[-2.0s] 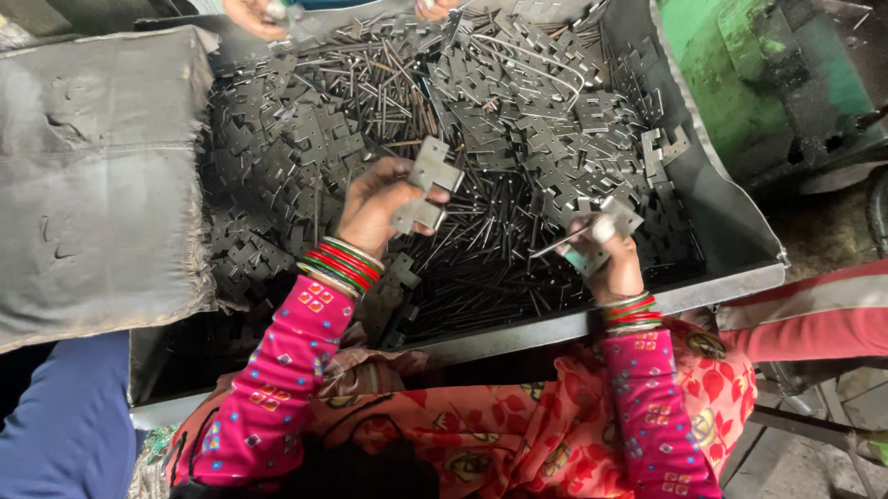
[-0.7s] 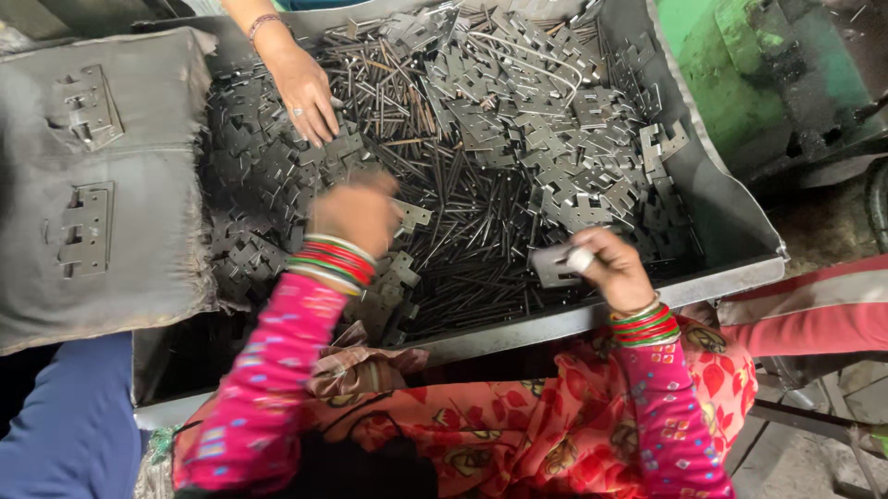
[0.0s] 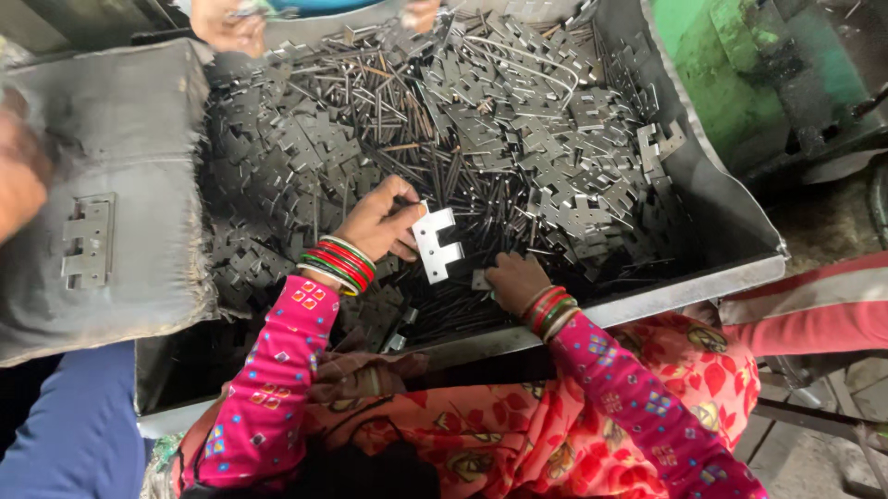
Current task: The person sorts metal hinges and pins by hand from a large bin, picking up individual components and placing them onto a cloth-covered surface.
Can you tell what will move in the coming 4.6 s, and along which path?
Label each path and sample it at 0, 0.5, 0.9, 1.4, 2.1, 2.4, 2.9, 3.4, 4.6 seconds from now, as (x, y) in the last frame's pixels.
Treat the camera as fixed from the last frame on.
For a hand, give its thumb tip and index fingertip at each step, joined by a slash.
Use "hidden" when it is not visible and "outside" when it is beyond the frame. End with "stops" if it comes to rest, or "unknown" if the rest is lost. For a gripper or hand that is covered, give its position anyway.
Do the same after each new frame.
notched steel hinge leaf: (483, 279) (561, 257) (519, 241) hidden hidden hidden hidden hidden hidden
notched steel hinge leaf: (437, 244) (416, 209) (469, 242) (386, 169) (87, 224) stops
notched steel hinge leaf: hidden hidden hidden hidden (574, 218) (585, 256) (383, 255) (538, 225) hidden
notched steel hinge leaf: hidden hidden hidden hidden hidden hidden (376, 181) (385, 161) (33, 193)
left hand: (421, 216)/(413, 208) (419, 194)/(425, 188) (461, 257)/(459, 243) (371, 199)/(368, 178) (289, 179)/(270, 178) (383, 240)/(380, 239) (375, 164)/(369, 159) (375, 179)/(379, 148) (26, 225)/(31, 227)
right hand: (497, 286)/(496, 278) (569, 230)/(554, 228) (509, 246)/(513, 230) (563, 232)/(552, 224) (578, 251)/(572, 229) (587, 244)/(574, 236) (392, 259)/(396, 250) (549, 194)/(535, 193) (519, 191)/(539, 175)

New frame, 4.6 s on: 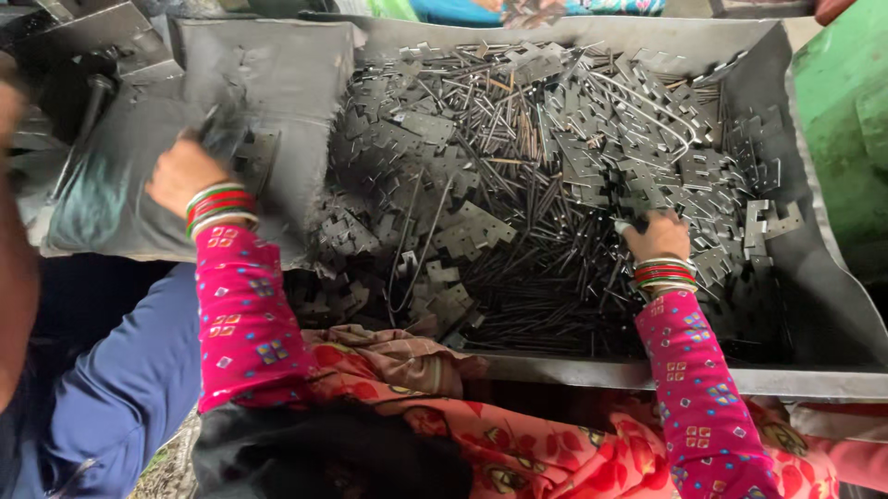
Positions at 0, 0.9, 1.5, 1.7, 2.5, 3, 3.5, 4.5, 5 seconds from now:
notched steel hinge leaf: (215, 128) (208, 154) (202, 173) (202, 173) (202, 173) (202, 173) hidden hidden hidden
notched steel hinge leaf: hidden (588, 254) (577, 251) (635, 285) hidden hidden hidden hidden hidden
notched steel hinge leaf: hidden hidden (562, 177) (634, 150) (358, 118) (232, 176) stops
notched steel hinge leaf: hidden hidden hidden hidden hidden (627, 265) (661, 298) (625, 309) (598, 270)
notched steel hinge leaf: hidden hidden hidden hidden hidden hidden hidden (564, 194) (509, 203)
left hand: (198, 152)/(201, 154) (467, 219)/(465, 213) (512, 192)/(506, 186) (505, 155)/(516, 142) (351, 149)/(347, 148) (423, 172)/(407, 158) (490, 227)/(490, 221) (540, 210)/(552, 175) (488, 220)/(486, 208)
right hand: (621, 228)/(646, 217) (571, 261)/(570, 250) (561, 262)/(566, 248) (634, 263)/(614, 256) (626, 283)/(647, 261) (618, 265)/(626, 255) (712, 270)/(664, 259) (640, 272)/(629, 265) (594, 274)/(606, 255)

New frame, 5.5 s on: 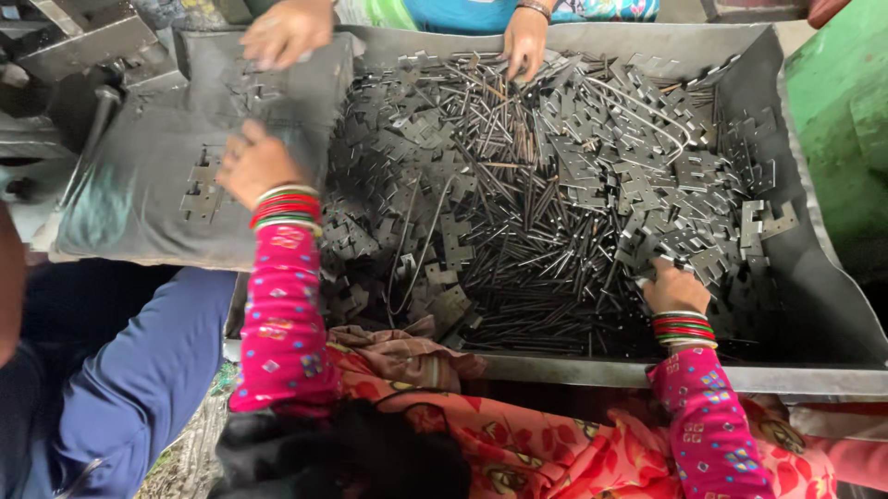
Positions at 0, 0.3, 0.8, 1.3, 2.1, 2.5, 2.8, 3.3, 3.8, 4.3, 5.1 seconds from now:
notched steel hinge leaf: (340, 194) (206, 187) stops
notched steel hinge leaf: hidden hidden (676, 277) (513, 278) (565, 279) hidden hidden hidden hidden hidden hidden
notched steel hinge leaf: hidden hidden hidden (531, 203) (551, 283) (349, 108) (268, 140) (250, 156) (250, 156) (250, 156) hidden
notched steel hinge leaf: hidden hidden hidden hidden hidden hidden hidden (704, 288) (522, 235) (587, 257) hidden
notched steel hinge leaf: hidden hidden hidden hidden hidden hidden hidden hidden hidden (487, 203) (349, 183)
left hand: (272, 138)/(255, 128) (494, 221)/(481, 215) (471, 237)/(471, 234) (510, 185)/(507, 185) (564, 302)/(552, 266) (343, 145)/(333, 143) (280, 151)/(267, 148) (480, 251)/(471, 243) (487, 251)/(475, 231) (482, 204)/(479, 202) (393, 162)/(389, 165)
right hand: (647, 281)/(657, 262) (656, 265)/(639, 264) (671, 271)/(651, 254) (528, 277)/(526, 269) (579, 260)/(562, 268) (619, 293)/(632, 275) (627, 291)/(633, 281) (754, 283)/(721, 270) (511, 239)/(530, 240) (579, 245)/(571, 241) (616, 266)/(631, 249)

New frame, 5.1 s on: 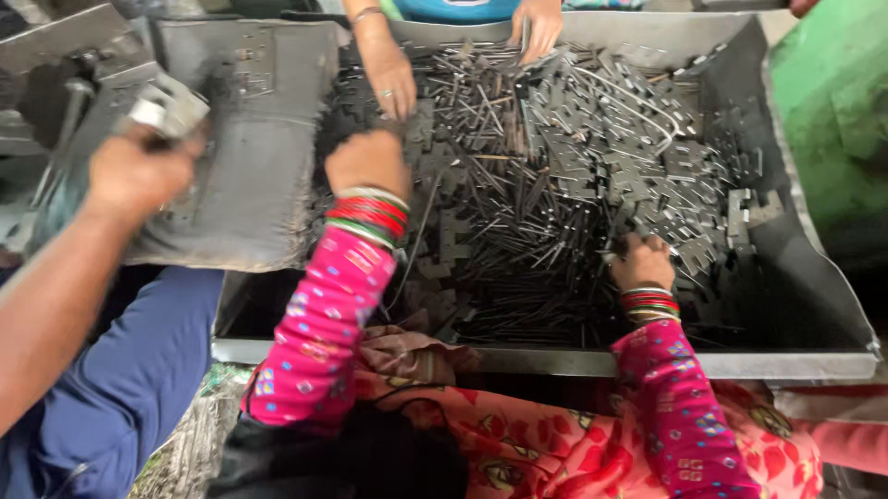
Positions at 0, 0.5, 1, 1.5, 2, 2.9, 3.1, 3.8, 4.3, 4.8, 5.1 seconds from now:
notched steel hinge leaf: (341, 179) (239, 165) (239, 165) (239, 165) (239, 165) (239, 165) (239, 165) (239, 165) (239, 165) (239, 165) hidden
notched steel hinge leaf: hidden hidden (657, 296) (570, 223) (688, 274) hidden hidden hidden hidden hidden hidden
notched steel hinge leaf: hidden hidden hidden (517, 190) (513, 186) (223, 114) hidden hidden hidden hidden hidden
notched steel hinge leaf: hidden hidden hidden hidden hidden hidden hidden (685, 245) (503, 260) (504, 287) (522, 266)
notched steel hinge leaf: hidden hidden hidden hidden hidden hidden hidden hidden hidden (470, 208) (492, 199)
left hand: (385, 158)/(382, 161) (361, 140)/(335, 133) (467, 222)/(464, 200) (509, 190)/(512, 190) (512, 172)/(519, 173) (228, 129)/(227, 135) (210, 130)/(191, 119) (336, 222)/(337, 220) (482, 303)/(478, 295) (466, 212)/(463, 200) (475, 200)/(479, 164)
right hand: (610, 259)/(624, 241) (619, 244)/(627, 243) (695, 260)/(679, 261) (558, 234)/(583, 233) (713, 247)/(697, 258) (611, 248)/(634, 237) (606, 251)/(634, 237) (695, 271)/(685, 252) (515, 269)/(520, 264) (505, 307)/(513, 285) (525, 283)/(528, 268)

